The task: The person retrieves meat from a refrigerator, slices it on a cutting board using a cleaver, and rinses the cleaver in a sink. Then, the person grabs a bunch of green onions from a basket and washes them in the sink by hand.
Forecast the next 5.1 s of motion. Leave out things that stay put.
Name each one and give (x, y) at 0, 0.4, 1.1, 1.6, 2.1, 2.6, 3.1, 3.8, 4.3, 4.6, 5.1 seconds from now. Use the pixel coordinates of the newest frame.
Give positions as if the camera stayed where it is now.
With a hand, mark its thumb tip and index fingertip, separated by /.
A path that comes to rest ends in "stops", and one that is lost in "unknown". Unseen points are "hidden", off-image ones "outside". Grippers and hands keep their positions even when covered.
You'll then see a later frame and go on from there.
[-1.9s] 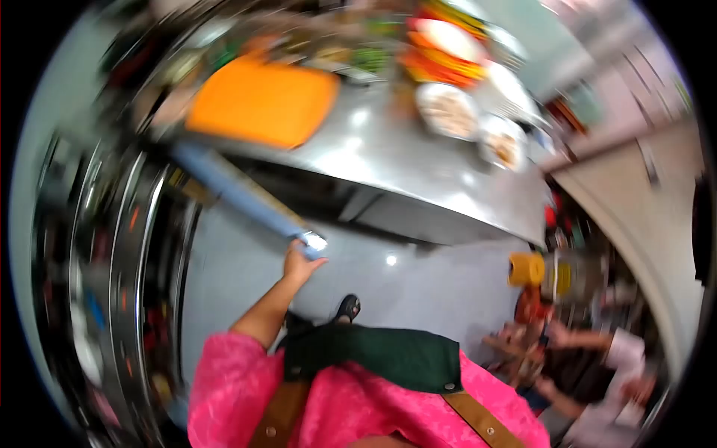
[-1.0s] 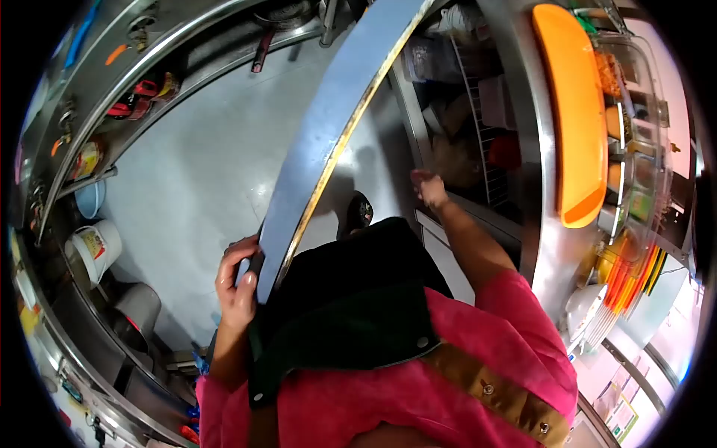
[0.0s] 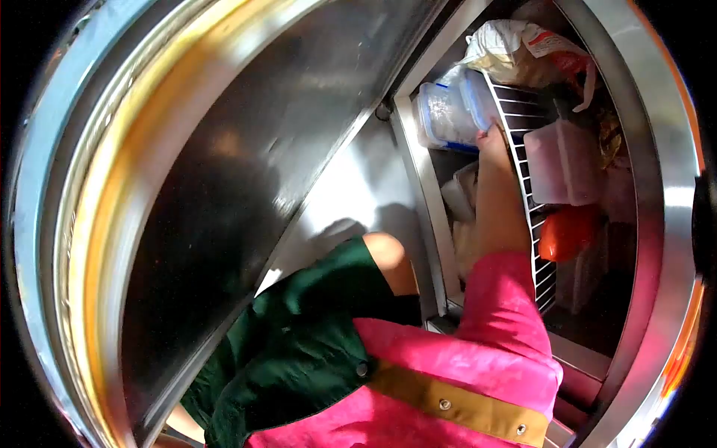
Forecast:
steel refrigerator door: (230, 179) (244, 148) (233, 148) (237, 147) (216, 175) (194, 185) (206, 169) (205, 139) (200, 147) (196, 146) (226, 115)
clear plastic food box with blue-trimmed lid: (465, 106) (457, 97) (461, 99) (463, 124) (496, 214) (504, 243) stops
left hand: (106, 421)/(86, 381) (116, 410)/(92, 369) (101, 388)/(78, 345) unknown
right hand: (491, 113)/(486, 114) (454, 113)/(456, 117) (452, 107)/(443, 108) (447, 153)/(437, 144) (501, 233)/(491, 220) (520, 262)/(514, 250) (455, 191)/(470, 165) (477, 101)/(487, 102) (479, 98)/(486, 98) (482, 97)/(487, 96) (471, 87)/(473, 84)

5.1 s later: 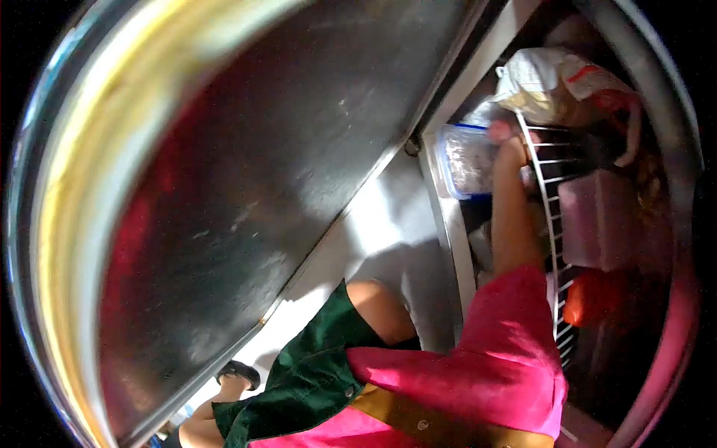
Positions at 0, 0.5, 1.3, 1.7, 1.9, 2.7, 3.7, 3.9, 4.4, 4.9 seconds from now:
steel refrigerator door: (252, 179) (182, 258) hidden hidden hidden hidden hidden hidden hidden hidden
slab of raw red meat: (500, 132) (370, 300) hidden hidden hidden hidden hidden hidden hidden hidden
clear plastic bag: (501, 131) (380, 295) hidden hidden hidden hidden hidden hidden hidden hidden
right hand: (512, 140)/(515, 136) (413, 283)/(416, 274) unknown

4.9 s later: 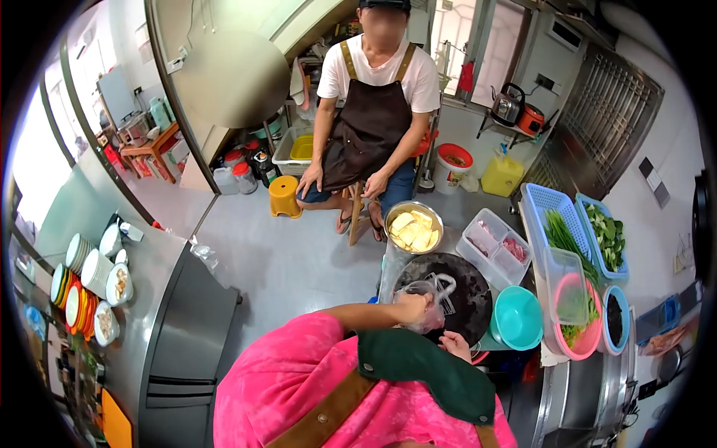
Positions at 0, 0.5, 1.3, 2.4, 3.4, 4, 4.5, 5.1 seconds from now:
slab of raw red meat: (423, 315) (435, 312) (466, 306) (461, 287) (452, 296) stops
clear plastic bag: (421, 308) (430, 301) (470, 313) (448, 394) hidden (466, 370) stops
dark steel cleaver: (445, 297) (445, 297) (445, 297) (445, 297) (450, 349) (455, 333) (447, 332) (448, 314)
left hand: (425, 316)/(425, 302) (434, 305)/(444, 305) (441, 302)/(454, 300) (442, 289)/(449, 285) (427, 302)/(425, 293) (435, 318)/(434, 314) stops
right hand: (445, 337)/(445, 333) (448, 322)/(448, 315) (506, 326)/(503, 324) (478, 402)/(478, 402) (464, 380)/(468, 361) (454, 356)/(460, 353) (444, 351)/(445, 354) (445, 335)/(448, 338)

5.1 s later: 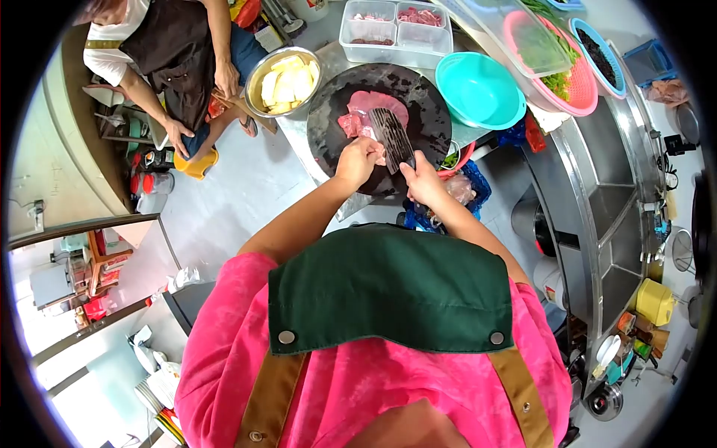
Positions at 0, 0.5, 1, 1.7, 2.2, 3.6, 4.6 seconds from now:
dark steel cleaver: (391, 139) (389, 148) (425, 189) (403, 164) (396, 152) (379, 147) (398, 178)
left hand: (379, 155)/(378, 152) (376, 155)/(375, 151) (373, 154)/(368, 150) (372, 155)/(369, 153) (371, 155)/(368, 155) (359, 160)/(355, 160) (339, 179)/(335, 181)
right hand: (402, 168)/(411, 167) (401, 180)/(411, 173) (437, 223)/(445, 207) (415, 190)/(426, 187) (408, 179)/(417, 174) (393, 173)/(403, 168) (419, 204)/(426, 195)

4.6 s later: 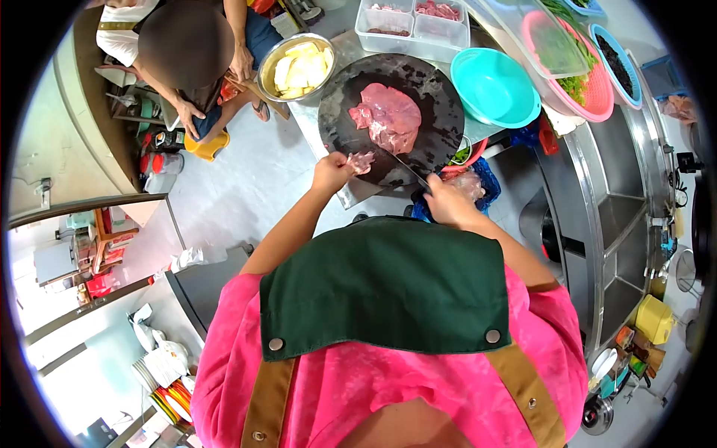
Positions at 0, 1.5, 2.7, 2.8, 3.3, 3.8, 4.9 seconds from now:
dark steel cleaver: (408, 169) (414, 139) (394, 125) (397, 138) (404, 162) (414, 137) (399, 160)
left hand: (349, 167)/(345, 169) (378, 130)/(372, 127) (374, 122)/(371, 121) (373, 123)/(371, 123) (365, 124)/(364, 122) (373, 123)/(366, 123) (359, 135)/(360, 138)
right hand: (427, 196)/(435, 188) (429, 169)/(434, 163) (405, 151)/(414, 147) (407, 162)/(416, 157) (420, 184)/(425, 176) (425, 164)/(431, 162) (418, 185)/(425, 178)

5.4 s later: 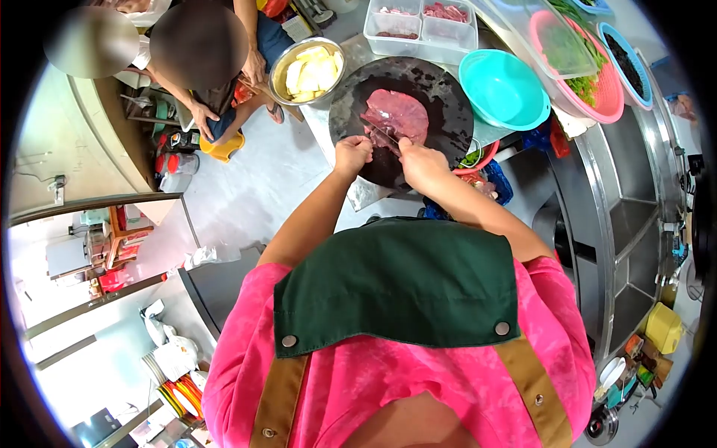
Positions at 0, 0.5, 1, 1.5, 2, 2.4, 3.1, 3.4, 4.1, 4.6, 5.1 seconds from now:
slab of raw red meat: (395, 118) (395, 118) (395, 118) (395, 118) (398, 123) (411, 114) (393, 117) stops
dark steel cleaver: (383, 137) (401, 149) (560, 142) (592, 197) (549, 151) (502, 130) (391, 124) (378, 120) (369, 113) (436, 161) (410, 115)
small meat scrap: hidden (359, 158) (470, 180) hidden hidden hidden hidden hidden hidden hidden hidden
left hand: (369, 143)/(371, 144) (353, 158)/(354, 158) (467, 186)/(465, 177) (496, 171)/(497, 166) (387, 113)/(375, 109) (405, 113)/(408, 98) (375, 135)/(373, 124) (378, 143)/(380, 127) (378, 151)/(380, 139) (367, 156)/(364, 147) (394, 139)/(401, 118)
right hand: (411, 159)/(411, 154) (430, 180)/(437, 172) (547, 185)/(554, 182) (575, 231)/(580, 230) (546, 195)/(551, 191) (509, 175)/(515, 168) (416, 147)/(424, 140) (406, 140)/(412, 134) (396, 137)/(401, 131) (466, 189)/(471, 176) (435, 138)/(441, 131)

